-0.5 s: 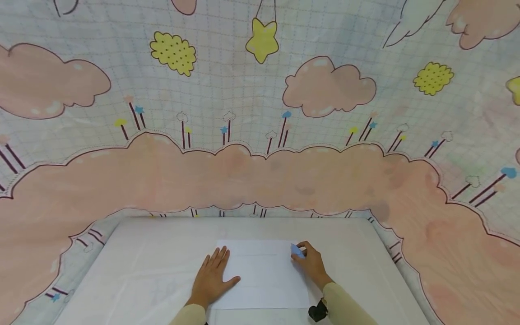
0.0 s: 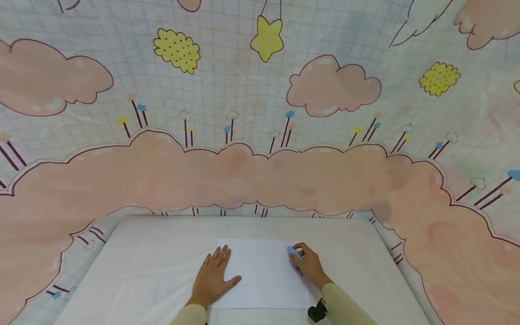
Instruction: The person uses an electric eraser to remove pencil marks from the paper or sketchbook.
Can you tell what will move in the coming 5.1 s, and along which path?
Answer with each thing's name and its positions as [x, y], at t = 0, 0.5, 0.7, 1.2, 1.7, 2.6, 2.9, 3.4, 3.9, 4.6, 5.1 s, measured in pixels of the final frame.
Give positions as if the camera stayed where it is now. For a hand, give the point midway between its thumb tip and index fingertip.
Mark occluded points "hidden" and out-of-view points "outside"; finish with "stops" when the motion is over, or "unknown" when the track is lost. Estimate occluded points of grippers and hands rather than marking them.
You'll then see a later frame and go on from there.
blue electric eraser: [297, 255] [292, 257] [291, 260] [288, 261] stops

